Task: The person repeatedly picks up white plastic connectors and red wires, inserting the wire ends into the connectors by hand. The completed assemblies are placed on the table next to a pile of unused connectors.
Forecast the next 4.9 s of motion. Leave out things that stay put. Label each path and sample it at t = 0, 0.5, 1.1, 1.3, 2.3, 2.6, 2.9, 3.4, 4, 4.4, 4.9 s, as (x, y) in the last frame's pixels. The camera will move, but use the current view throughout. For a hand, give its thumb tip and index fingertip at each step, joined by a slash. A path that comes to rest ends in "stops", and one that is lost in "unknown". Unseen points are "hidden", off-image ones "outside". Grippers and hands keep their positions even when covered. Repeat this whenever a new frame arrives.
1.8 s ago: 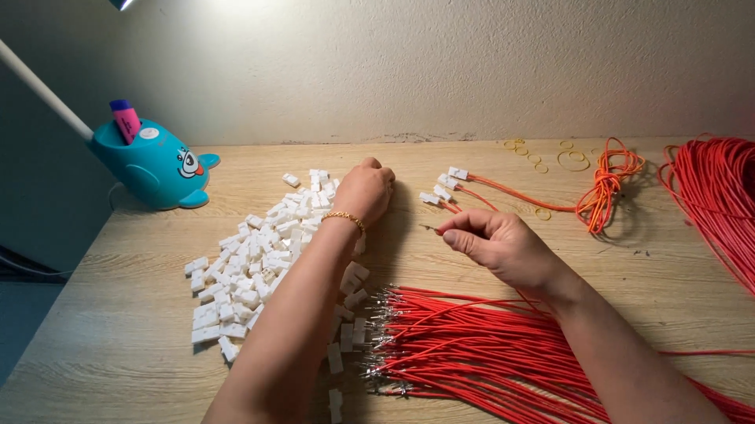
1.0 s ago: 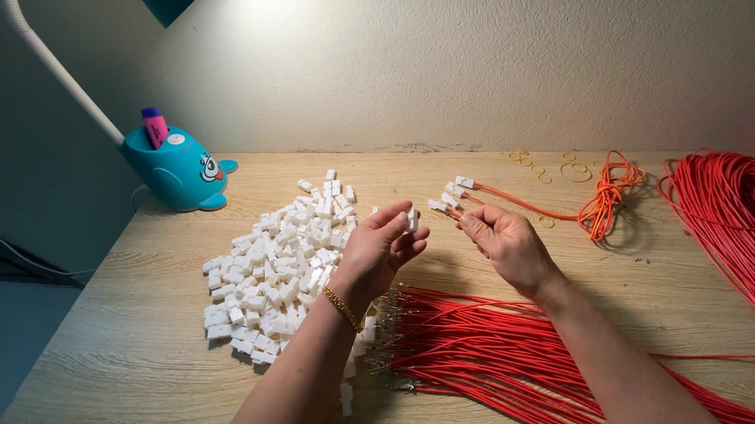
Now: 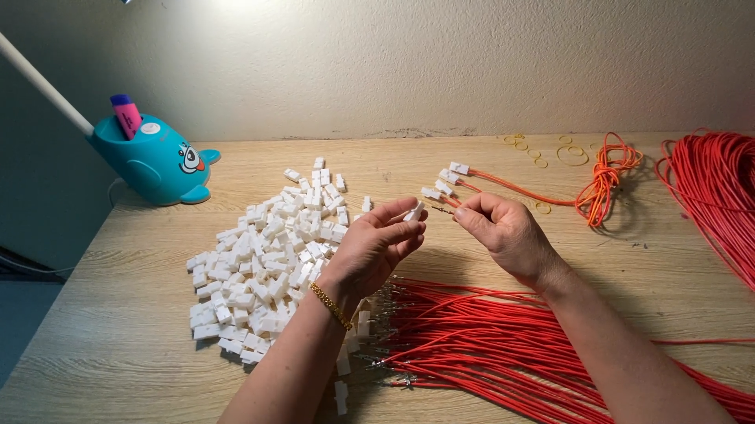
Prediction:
white plastic connector: (414, 212) (418, 214) (421, 220) (425, 221) (429, 227) (431, 225) (435, 226) (447, 202) (443, 207) stops
red wire with metal terminal: (451, 213) (448, 220) (449, 223) (448, 226) (447, 228) (446, 227) (447, 228) (463, 212) (460, 221) (460, 221) hidden
left hand: (417, 220)/(415, 202) (402, 209)/(417, 208) (408, 211)/(423, 211) (411, 212)/(425, 213) (420, 218)/(431, 215) (421, 217)/(433, 214) (423, 216)/(436, 215) (403, 207)/(396, 194) (376, 242)/(375, 226) (376, 238)/(379, 245) (401, 211)/(408, 207)
right hand: (457, 212)/(455, 222) (454, 220)/(455, 228) (456, 228)/(457, 232) (454, 229)/(454, 232) (454, 233)/(457, 238) (453, 234)/(455, 238) (451, 232)/(451, 236) (475, 220)/(474, 215) (432, 284)/(439, 285) (434, 281)/(446, 285) (453, 233)/(445, 234)

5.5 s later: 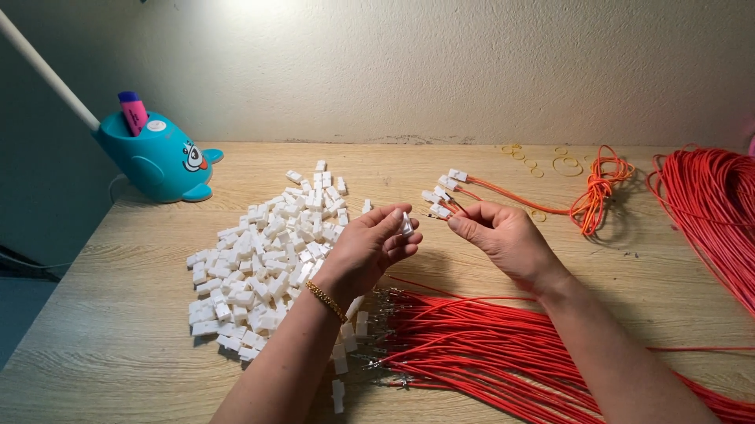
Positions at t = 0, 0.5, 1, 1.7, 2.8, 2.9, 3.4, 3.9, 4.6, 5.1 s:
white plastic connector: (407, 224) (406, 224) (413, 220) (414, 228) (411, 224) (408, 222) (407, 222) (412, 223) (415, 226) (426, 229)
red wire with metal terminal: (452, 214) (440, 227) (444, 224) (441, 232) (435, 233) (438, 231) (443, 225) (445, 226) (444, 225) (441, 231)
red wire with metal terminal: (459, 207) (459, 212) (460, 211) (456, 217) (452, 222) (456, 220) (463, 217) (466, 208) (466, 204) (459, 214)
left hand: (402, 212)/(409, 211) (403, 217)/(404, 210) (411, 223)/(413, 204) (407, 228)/(417, 219) (405, 225)/(412, 215) (401, 222)/(409, 211) (398, 212)/(403, 209) (403, 220)/(407, 211) (406, 221)/(414, 216) (417, 224)/(420, 220)
right hand: (450, 220)/(451, 220) (447, 230)/(449, 228) (448, 228)/(450, 223) (446, 233)/(450, 234) (445, 231)/(443, 237) (446, 228)/(449, 238) (449, 223)/(455, 234) (453, 227)/(451, 227) (453, 226)/(453, 229) (449, 233)/(448, 234)

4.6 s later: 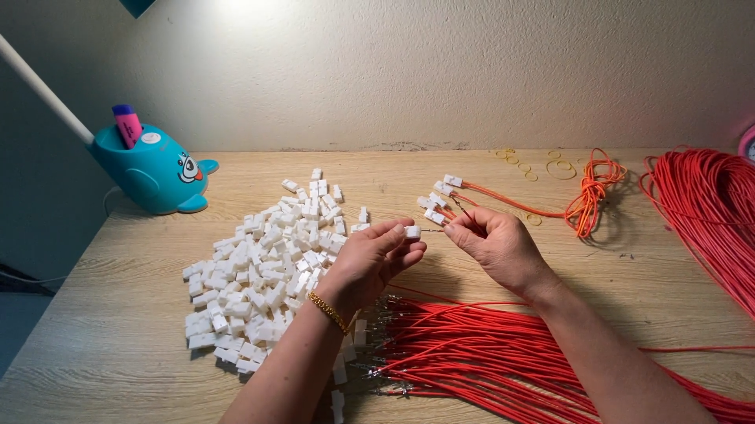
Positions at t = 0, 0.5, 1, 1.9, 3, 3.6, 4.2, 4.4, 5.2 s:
white plastic connector: (412, 232) (422, 235) (427, 237) (436, 217) hidden hidden hidden hidden hidden
red wire with metal terminal: (461, 210) (455, 219) (451, 221) (455, 212) (440, 224) (440, 233) (451, 212) (450, 216) (441, 219)
white plastic connector: hidden hidden hidden hidden (391, 229) (408, 229) (427, 230) (414, 223) (402, 223)
left hand: (402, 227)/(410, 222) (413, 230)/(416, 226) (419, 233)/(422, 229) (365, 234)/(364, 224) (390, 209)/(397, 222) (423, 236)/(413, 238) (423, 234)/(423, 223) (413, 226)/(410, 217) (395, 226)/(396, 218)
right hand: (449, 232)/(449, 234) (445, 239)/(445, 239) (440, 241)/(441, 245) (451, 219)/(445, 214) (444, 229)/(447, 232) (436, 245)/(431, 235) (447, 227)/(443, 221) (451, 224)/(449, 214) (444, 226)/(445, 224)

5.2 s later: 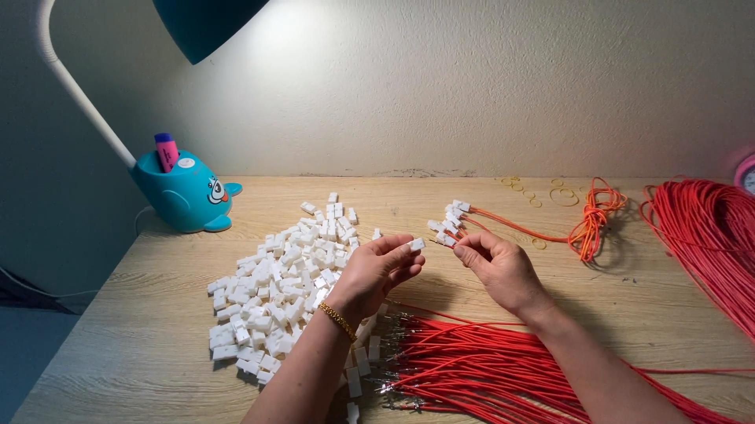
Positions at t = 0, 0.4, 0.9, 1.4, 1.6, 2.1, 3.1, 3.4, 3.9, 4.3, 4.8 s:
red wire with metal terminal: (453, 240) (451, 239) (440, 251) stops
right hand: (456, 246)/(456, 245) (455, 240)/(454, 238) (443, 254)/(444, 250) (443, 254)/(443, 248) (443, 253)/(443, 247) (444, 254)/(445, 250) stops

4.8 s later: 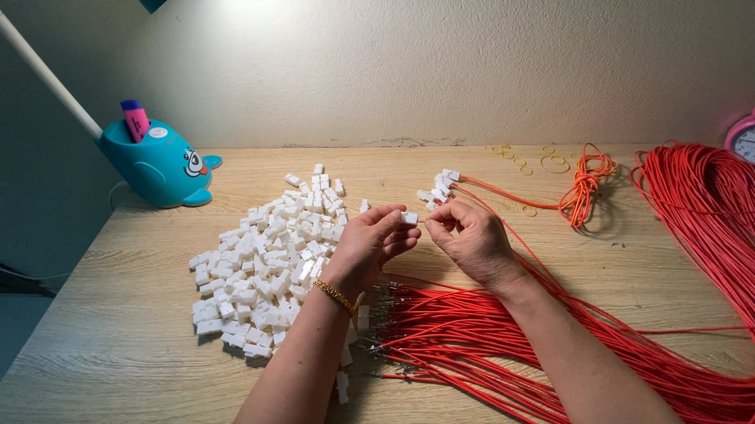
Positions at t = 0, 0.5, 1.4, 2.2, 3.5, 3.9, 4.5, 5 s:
red wire with metal terminal: (425, 220) (420, 219) (424, 219) (427, 218) (427, 219) (426, 223) (425, 221) (446, 220)
white plastic connector: (409, 218) (406, 217) (410, 217) (412, 218) (402, 216) (410, 218) (415, 220) (431, 213)
left hand: (400, 212)/(404, 209) (397, 213)/(403, 208) (401, 213)/(403, 208) (402, 214)/(404, 209) (389, 214)/(395, 205) (399, 216)/(402, 206) (404, 215)/(407, 209) (338, 196)/(337, 181)
right hand: (428, 223)/(430, 223) (426, 221)/(428, 222) (429, 219)/(434, 220) (433, 215)/(435, 217) (431, 220)/(436, 220) (430, 223)/(434, 224) (429, 221)/(431, 221) (449, 214)/(451, 206)

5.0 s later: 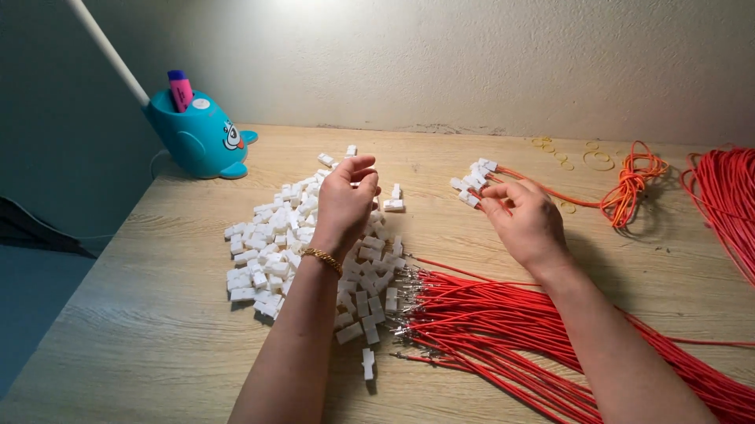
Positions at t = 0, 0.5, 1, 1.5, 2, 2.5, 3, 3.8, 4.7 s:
white plastic connector: (396, 191) (405, 194) (414, 197) (424, 200) (422, 202) (422, 202) (424, 202) (431, 207) (435, 208)
red wire with metal terminal: hidden hidden (438, 263) (468, 203) (465, 205) (466, 203) (465, 205) stops
left hand: (376, 175)/(374, 159) (398, 203)/(403, 192) (400, 190)/(399, 192) (425, 204)/(423, 188) (426, 209)/(422, 191) (424, 212)/(424, 194) (430, 208)/(424, 192) stops
right hand: (487, 201)/(489, 193) (437, 268)/(441, 264) (440, 264)/(452, 265) (479, 207)/(473, 208) (472, 204)/(471, 203) (472, 203)/(472, 202) (471, 205)/(471, 202) (474, 213)/(476, 205) (471, 214)/(472, 209)

